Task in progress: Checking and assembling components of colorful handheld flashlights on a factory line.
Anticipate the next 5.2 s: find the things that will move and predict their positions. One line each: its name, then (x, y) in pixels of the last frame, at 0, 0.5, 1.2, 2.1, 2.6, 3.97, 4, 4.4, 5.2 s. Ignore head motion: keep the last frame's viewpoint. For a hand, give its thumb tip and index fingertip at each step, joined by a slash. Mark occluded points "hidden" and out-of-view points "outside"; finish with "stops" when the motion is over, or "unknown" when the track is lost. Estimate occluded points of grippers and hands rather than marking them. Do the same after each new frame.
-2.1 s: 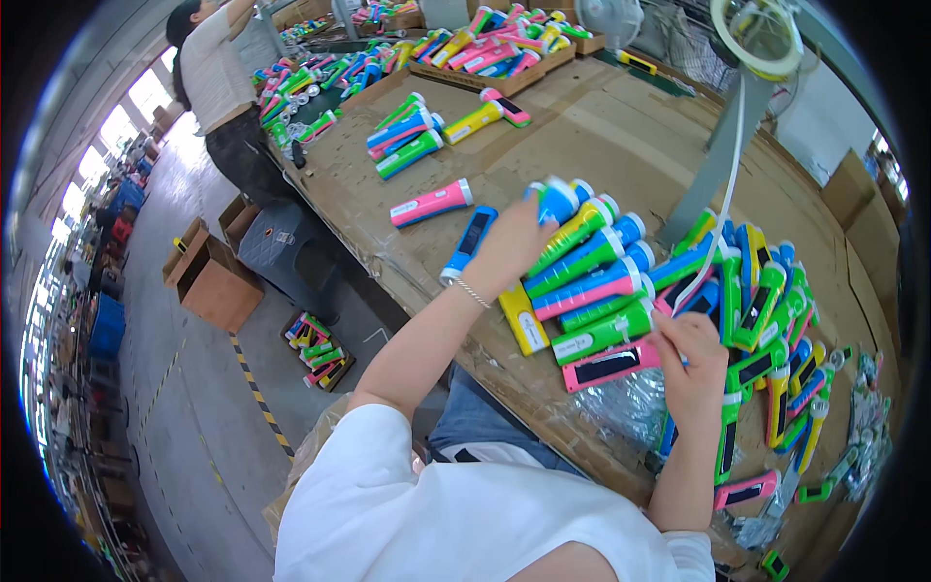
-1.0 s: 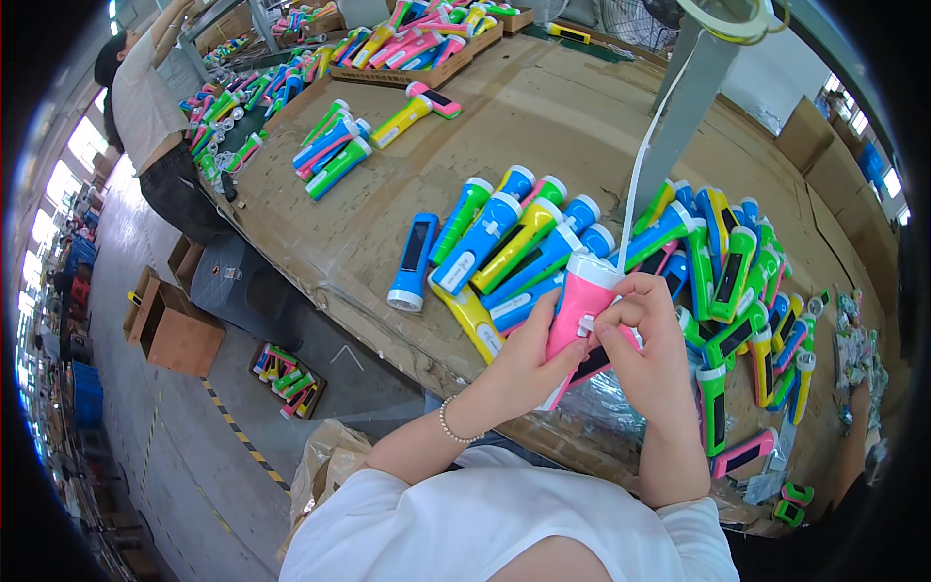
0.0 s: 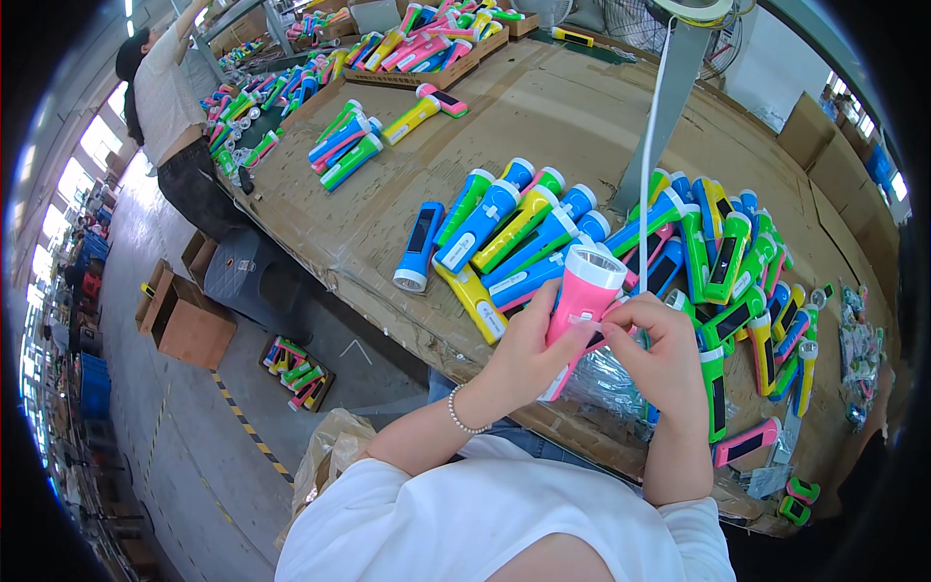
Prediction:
pink and blue flashlight: (577, 313) (523, 243) (503, 248) stops
green and blue flashlight: (351, 162) (351, 162) (351, 162) (428, 176) (612, 291) (621, 328) (622, 327) (622, 323) (498, 197)
white tape strip: (647, 160) (641, 156) (600, 152) (642, 140) (682, 155) (680, 191) (678, 192) (686, 191) (696, 178)
left hand: (588, 324)/(577, 286) (549, 286)/(535, 236) (476, 180)/(467, 163) (418, 171)/(451, 183) (603, 335)/(586, 260) (607, 328)/(609, 289) (606, 328)/(609, 289) (624, 358)/(609, 301) (505, 186)/(494, 170)
right hand: (602, 333)/(604, 323) (601, 279)/(600, 271) (490, 326)/(498, 319) (573, 248)/(567, 236) (628, 320)/(644, 295) (629, 347)/(641, 342) (629, 346)/(641, 342) (635, 328)/(637, 324) (662, 317)/(684, 261)

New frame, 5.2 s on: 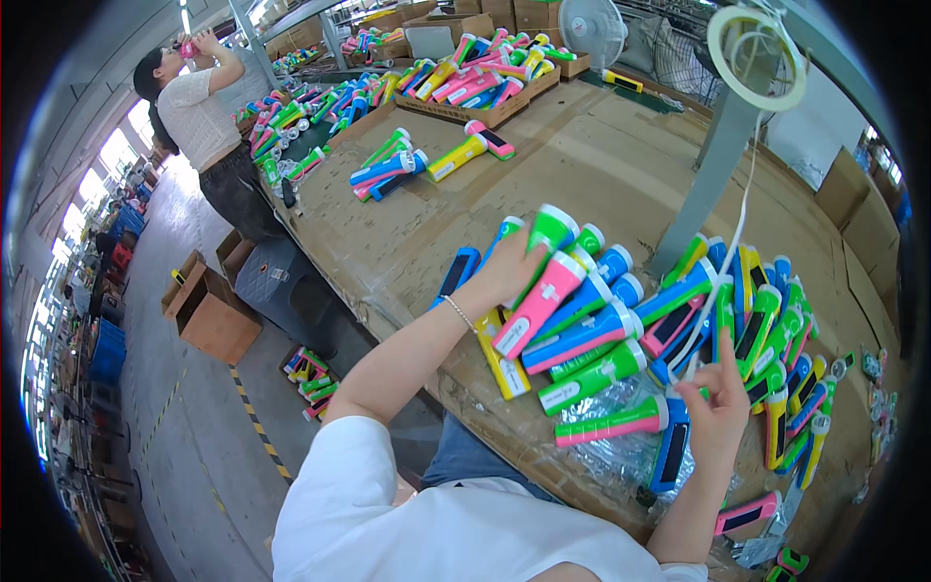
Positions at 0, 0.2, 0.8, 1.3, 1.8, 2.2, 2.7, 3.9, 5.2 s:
yellow and green flashlight: (457, 157) (457, 157) (493, 159) (630, 377) (645, 400) (636, 406) (608, 515) (495, 234) (495, 234)
pink and green flashlight: (490, 140) (490, 140) (490, 140) (490, 140) (490, 140) (490, 140) (490, 140) (491, 140) (534, 419)
white tape strip: (732, 255) (744, 264) (726, 245) (681, 240) (695, 238) (694, 256) (676, 229) (784, 256) (697, 228)
left hand: (543, 242)/(534, 222) (517, 185)/(508, 175) (482, 179)/(476, 173) (615, 418)/(631, 341) (625, 446)/(637, 376) (627, 415)/(632, 377) (607, 465)/(620, 447) (512, 141)/(498, 134) (540, 430)/(544, 359)
right hand: (679, 393)/(708, 339) (679, 388)/(696, 345) (679, 360)/(676, 348) (649, 394)/(666, 384) (652, 415)/(672, 416) (632, 431)/(645, 422) (653, 381)/(653, 378) (677, 356)/(678, 337) (565, 423)/(587, 409)

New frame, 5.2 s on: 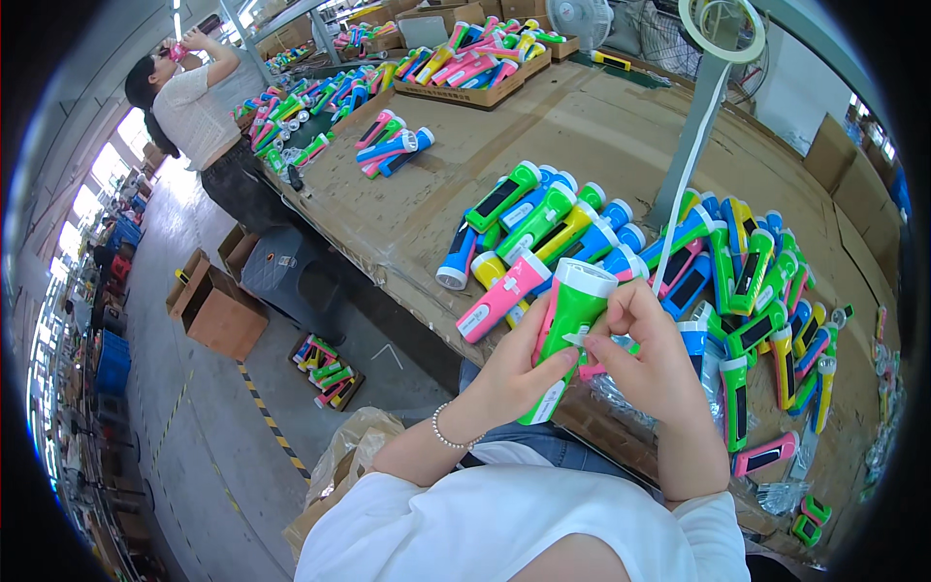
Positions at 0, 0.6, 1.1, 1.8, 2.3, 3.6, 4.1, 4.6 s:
pink and green flashlight: (564, 335) (584, 341) (600, 337) (566, 346) (556, 337) hidden (727, 322) (727, 322)
white tape strip: (688, 175) (702, 192) (739, 201) (802, 160) (810, 133) (783, 170) stops
pink and green flashlight: (604, 364) (604, 364) (604, 364) (604, 364) (604, 364) (750, 291) (715, 345) (715, 345)
green flashlight with solar panel: (735, 404) (735, 404) (735, 404) (735, 404) (735, 404) (782, 329) (770, 342) hidden
pink flashlight with solar panel: (765, 454) (765, 454) (765, 454) (765, 454) (765, 454) (765, 454) (798, 391) (799, 370)
stack of clear plastic bags: (618, 396) (618, 396) (618, 396) (618, 396) (618, 396) (618, 396) (689, 389) (695, 375)
left hand: (569, 352)/(564, 288) (581, 347)/(581, 301) (614, 358)/(600, 305) (561, 368)/(564, 344) (554, 346)/(554, 331) (739, 312)/(751, 282) (676, 397)/(702, 365) (685, 392)/(691, 373)
right hand: (592, 341)/(611, 320) (599, 353)/(611, 349) (622, 343)/(620, 342) unknown

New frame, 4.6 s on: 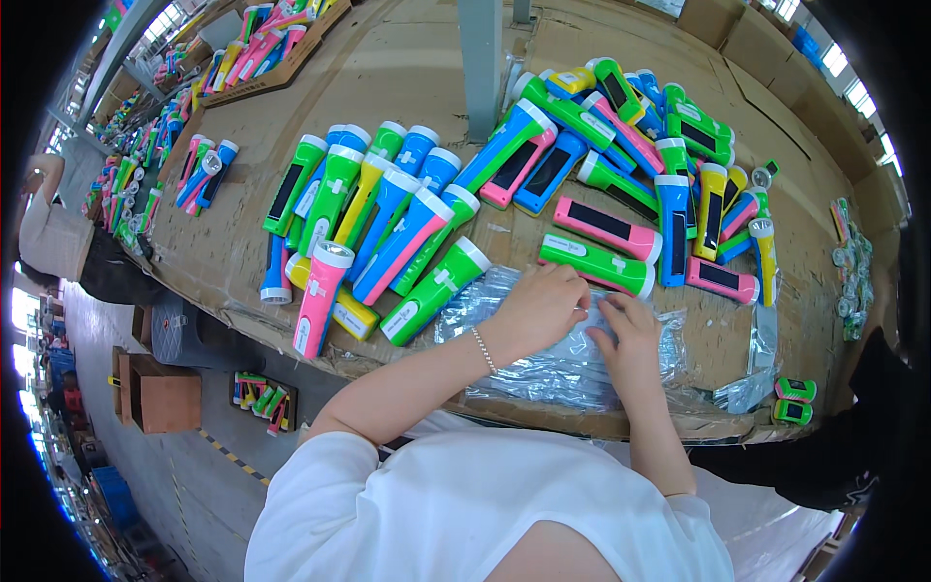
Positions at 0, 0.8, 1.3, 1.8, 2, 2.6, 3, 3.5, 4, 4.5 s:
pink and green flashlight: (596, 263) (596, 263) (596, 263) (596, 263) (596, 263) (681, 251) (576, 368) (544, 352) (516, 368) (547, 355)
clear plastic bag: (582, 317) (587, 335) (573, 338) (543, 372) (525, 396) (492, 395) (505, 391) (488, 362) (495, 366) (549, 353)
left hand: (580, 320)/(581, 297) (575, 335)/(569, 324) (539, 354)/(545, 331) (507, 385)/(494, 373) (468, 389)/(461, 382) (481, 394)/(482, 390) (528, 402)/(533, 393) (514, 350)/(524, 327) (522, 359)/(526, 342) (525, 366)/(532, 356)
right hand: (593, 336)/(604, 301) (615, 347)/(621, 340) (557, 351)/(558, 339) (597, 367)/(601, 356) (647, 307)/(647, 282) (671, 258)/(669, 221) (588, 398)/(565, 352) (537, 360)/(543, 326) (531, 366)/(539, 356) (536, 379)/(543, 366)

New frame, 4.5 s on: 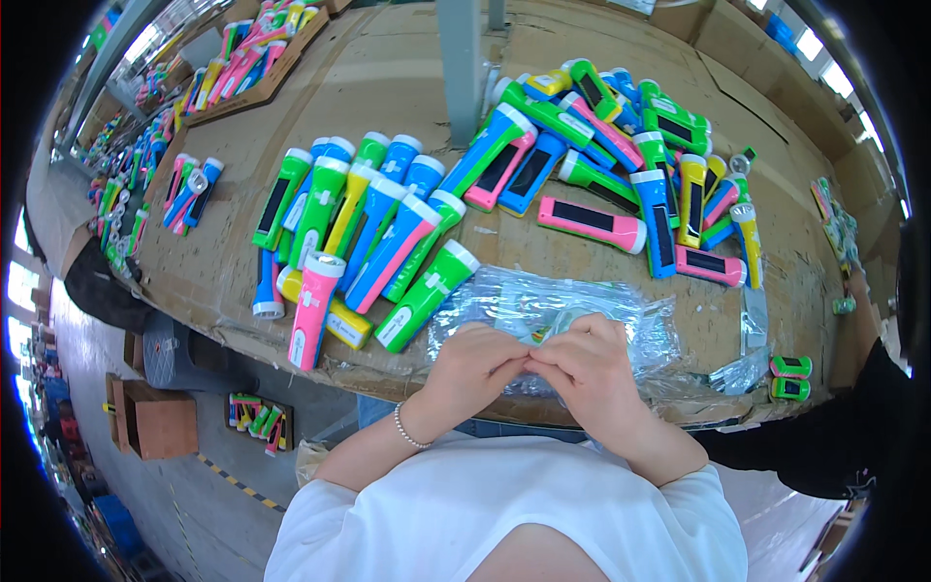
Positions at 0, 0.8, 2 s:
pink and green flashlight: (545, 343) (729, 275) (776, 247)
clear plastic bag: (550, 335) (738, 266) (776, 250)
left hand: (522, 363)/(528, 351) (539, 283)/(546, 274) (540, 343)/(545, 323)
right hand: (534, 373)/(541, 360) (704, 295)/(708, 283) (557, 345)/(561, 334)

